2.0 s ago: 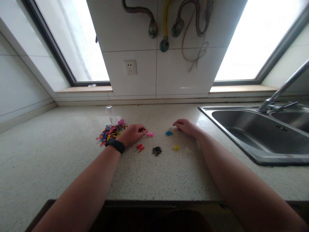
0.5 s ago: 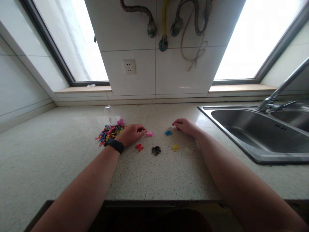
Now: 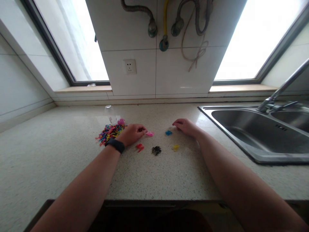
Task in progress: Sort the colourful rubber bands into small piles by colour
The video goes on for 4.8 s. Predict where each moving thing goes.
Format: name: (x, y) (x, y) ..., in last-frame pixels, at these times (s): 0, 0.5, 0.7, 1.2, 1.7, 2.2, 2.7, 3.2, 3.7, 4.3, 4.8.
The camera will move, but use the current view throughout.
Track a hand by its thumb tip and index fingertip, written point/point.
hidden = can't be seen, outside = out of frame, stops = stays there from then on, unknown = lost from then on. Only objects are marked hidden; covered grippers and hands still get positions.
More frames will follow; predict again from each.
left hand: (147, 132)/(147, 134) (147, 132)/(147, 134) (147, 132)/(147, 133) (147, 132)/(147, 134) (147, 132)/(147, 133) (147, 132)/(147, 134) (147, 132)/(147, 134) (146, 131)/(146, 133) (129, 116)/(130, 119) (108, 111)/(117, 116) (107, 112)/(117, 117)
right hand: (174, 124)/(173, 126) (174, 124)/(173, 126) (174, 124)/(173, 126) (175, 124)/(173, 126) (174, 125)/(173, 126) (174, 124)/(173, 126) (175, 125)/(173, 126) (175, 125)/(173, 126) (174, 125)/(173, 126) (175, 124)/(173, 126) (145, 129)/(143, 130)

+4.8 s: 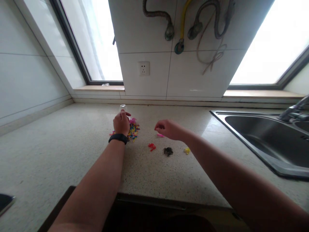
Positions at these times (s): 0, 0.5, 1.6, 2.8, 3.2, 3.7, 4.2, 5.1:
pink rubber band: hidden hidden (137, 129) (160, 127) (169, 123) (169, 127) (175, 119) (174, 120)
yellow rubber band: hidden hidden hidden (161, 128) (170, 125) (168, 128) (162, 123) (161, 122)
left hand: (123, 111)/(131, 116) (123, 112)/(130, 116) (124, 111)/(132, 116) (128, 111)/(134, 118) (162, 126)/(164, 126) (167, 130)/(166, 131) (162, 126)/(160, 127) (161, 126)/(159, 127)
right hand: (157, 130)/(155, 131) (137, 135)/(138, 133) (138, 130)/(140, 131) (161, 128)/(162, 131) (171, 124)/(171, 128) (171, 127)/(170, 130) (177, 122)/(177, 125) (177, 123)/(176, 125)

